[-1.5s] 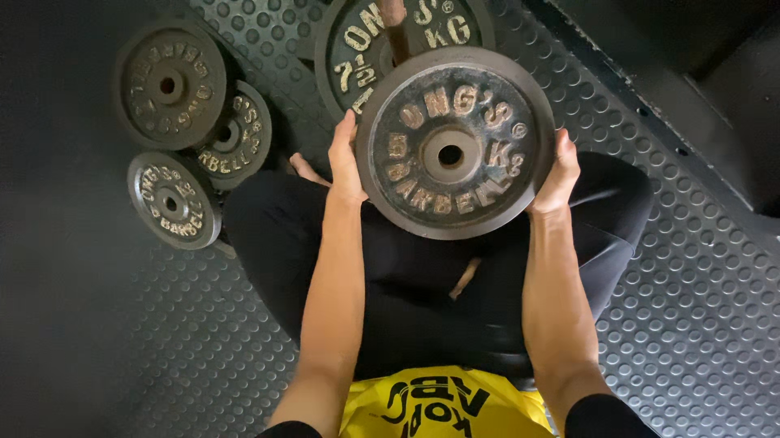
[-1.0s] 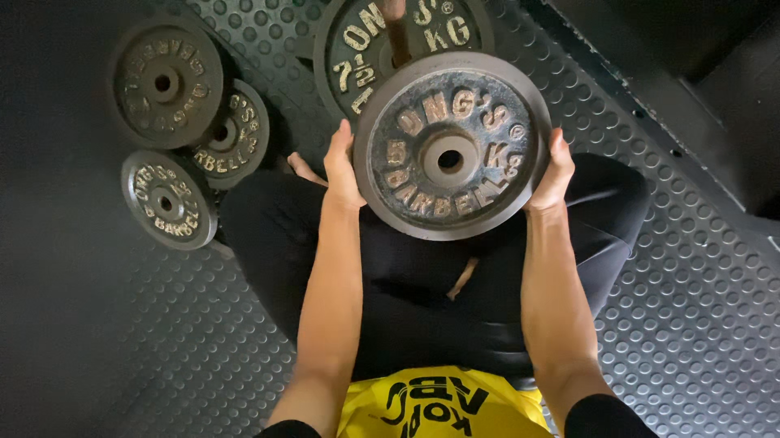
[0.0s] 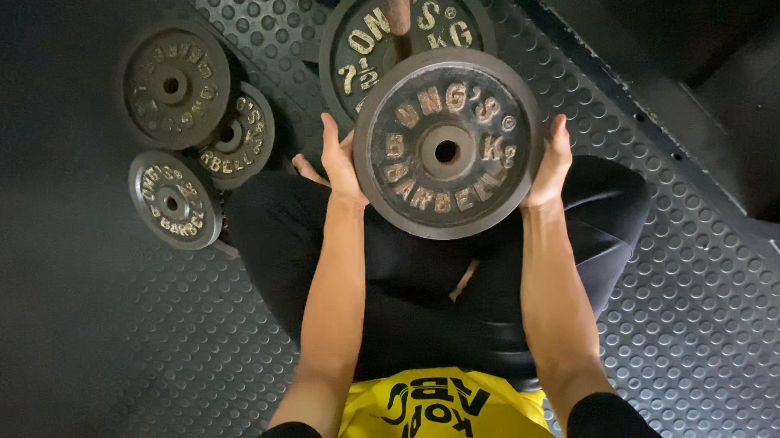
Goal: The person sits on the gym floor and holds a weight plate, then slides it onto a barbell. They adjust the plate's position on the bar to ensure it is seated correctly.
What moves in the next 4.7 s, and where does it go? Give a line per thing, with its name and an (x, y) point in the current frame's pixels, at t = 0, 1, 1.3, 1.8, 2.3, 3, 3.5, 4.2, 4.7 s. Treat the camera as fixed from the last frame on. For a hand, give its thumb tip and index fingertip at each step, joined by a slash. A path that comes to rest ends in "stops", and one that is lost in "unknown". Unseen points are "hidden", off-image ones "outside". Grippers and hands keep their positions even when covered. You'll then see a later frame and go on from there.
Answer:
left hand: (322, 128)/(373, 121) (330, 123)/(377, 120) (320, 131)/(371, 125) (327, 126)/(374, 117) (332, 124)/(379, 118) (315, 143)/(367, 127) (327, 122)/(378, 114) (323, 132)/(375, 120) (326, 122)/(379, 116)
right hand: (570, 111)/(514, 102) (557, 107)/(511, 96) (551, 106)/(508, 103) (580, 122)/(516, 107) (579, 123)/(515, 105) (561, 112)/(513, 104) (573, 123)/(519, 109) (548, 105)/(509, 104) (573, 119)/(517, 105)

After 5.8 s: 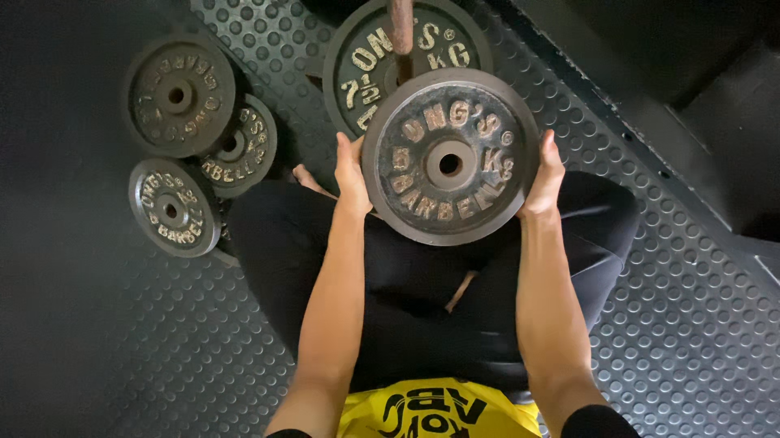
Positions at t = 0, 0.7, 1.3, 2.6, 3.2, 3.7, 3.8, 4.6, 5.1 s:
left hand: (335, 131)/(386, 147) (344, 139)/(384, 161) (325, 136)/(382, 145) (347, 127)/(381, 118) (341, 129)/(387, 135) (318, 139)/(380, 133) (315, 141)/(377, 134) (317, 134)/(373, 139) (317, 138)/(371, 142)
right hand: (554, 130)/(509, 122) (560, 140)/(516, 131) (562, 131)/(507, 120) (557, 146)/(516, 133) (556, 144)/(516, 136) (552, 129)/(506, 120) (551, 127)/(501, 119) (542, 128)/(499, 118) (541, 127)/(500, 118)

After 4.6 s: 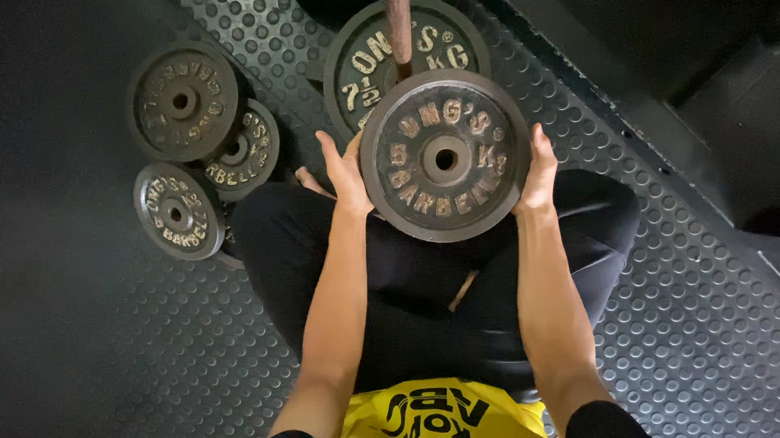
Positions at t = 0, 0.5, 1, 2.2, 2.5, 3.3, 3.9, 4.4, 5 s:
left hand: (317, 136)/(372, 140) (317, 140)/(370, 143) (316, 134)/(379, 132) (330, 133)/(379, 145) (329, 131)/(381, 144) (345, 127)/(388, 149) (328, 138)/(381, 151) (322, 146)/(373, 154) (326, 141)/(379, 155)
right hand: (539, 126)/(497, 117) (537, 125)/(498, 118) (540, 124)/(500, 118) (540, 123)/(502, 119) (545, 129)/(504, 118) (557, 142)/(522, 141) (547, 135)/(510, 127) (564, 122)/(511, 120) (552, 116)/(504, 124)

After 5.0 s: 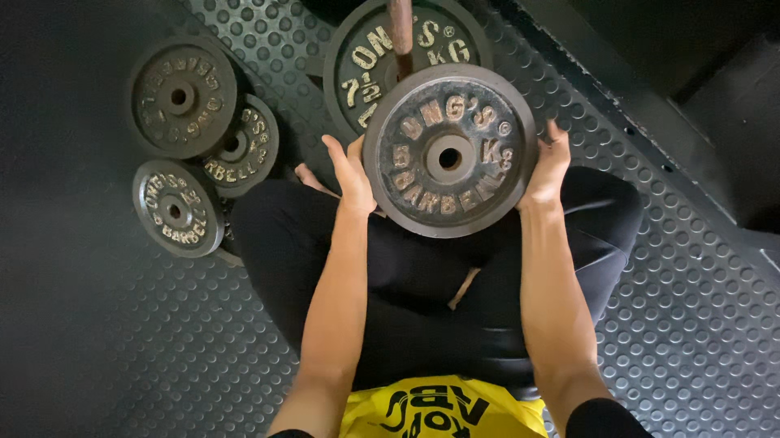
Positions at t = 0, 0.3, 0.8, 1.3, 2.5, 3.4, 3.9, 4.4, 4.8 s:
left hand: (327, 139)/(381, 152) (317, 137)/(371, 158) (325, 130)/(380, 139) (332, 128)/(384, 137) (335, 126)/(381, 121) (352, 116)/(357, 118) (326, 130)/(381, 139) (330, 127)/(380, 141) (326, 130)/(383, 133)
right hand: (556, 114)/(507, 122) (535, 133)/(520, 140) (558, 118)/(511, 117) (552, 118)/(512, 109) (542, 117)/(506, 118) (543, 122)/(508, 112) (540, 116)/(505, 118) (546, 124)/(510, 109) (540, 125)/(506, 111)

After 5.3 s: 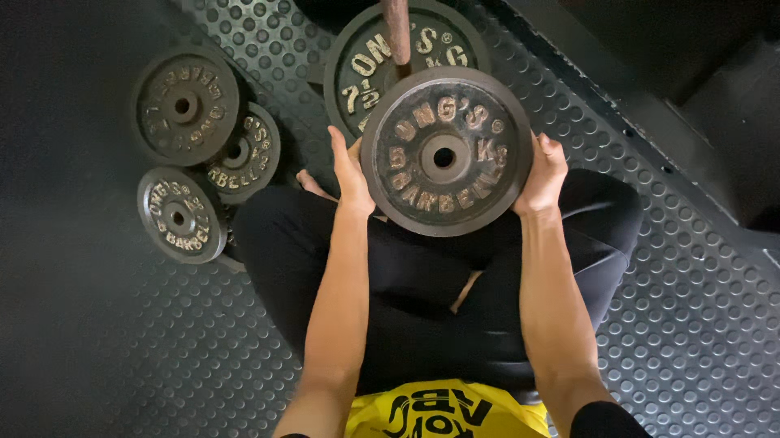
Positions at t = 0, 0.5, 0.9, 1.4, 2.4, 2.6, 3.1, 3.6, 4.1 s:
left hand: (330, 134)/(380, 139) (324, 136)/(380, 142) (331, 135)/(381, 138) (323, 137)/(378, 146) (316, 142)/(379, 136) (319, 142)/(379, 141) (319, 138)/(379, 135) (317, 138)/(375, 138) (361, 132)/(376, 127)
right hand: (541, 134)/(500, 115) (539, 137)/(507, 121) (540, 139)/(504, 113) (540, 135)/(505, 117) (559, 125)/(502, 110) (558, 126)/(503, 116) (559, 126)/(502, 120) (565, 129)/(503, 116) (549, 133)/(514, 114)

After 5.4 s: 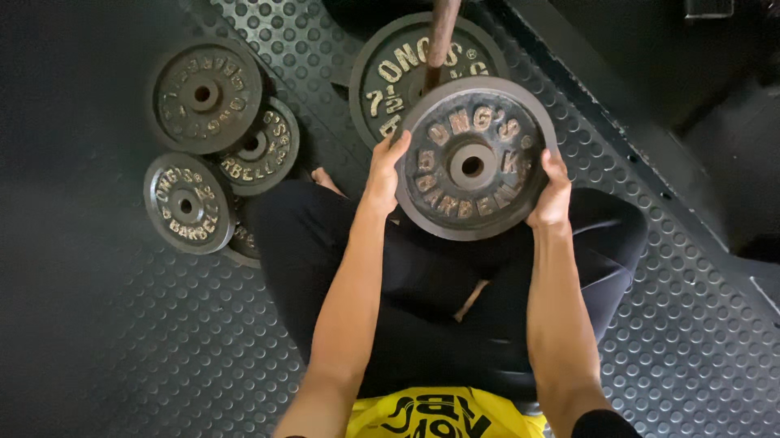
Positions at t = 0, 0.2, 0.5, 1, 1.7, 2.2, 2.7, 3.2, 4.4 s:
left hand: (399, 131)/(408, 134) (418, 145)/(425, 131) (421, 158)/(418, 130) (431, 156)/(427, 148) (424, 159)/(413, 142) (411, 159)/(413, 140) (426, 165)/(419, 132) (427, 140)/(423, 132) (406, 142)/(399, 126)
right hand: (543, 148)/(535, 125) (541, 149)/(532, 132) (533, 151)/(522, 144) (546, 149)/(546, 138) (550, 154)/(538, 146) (539, 152)/(533, 145) (538, 144)/(530, 141) (535, 162)/(536, 160) (534, 159)/(530, 143)

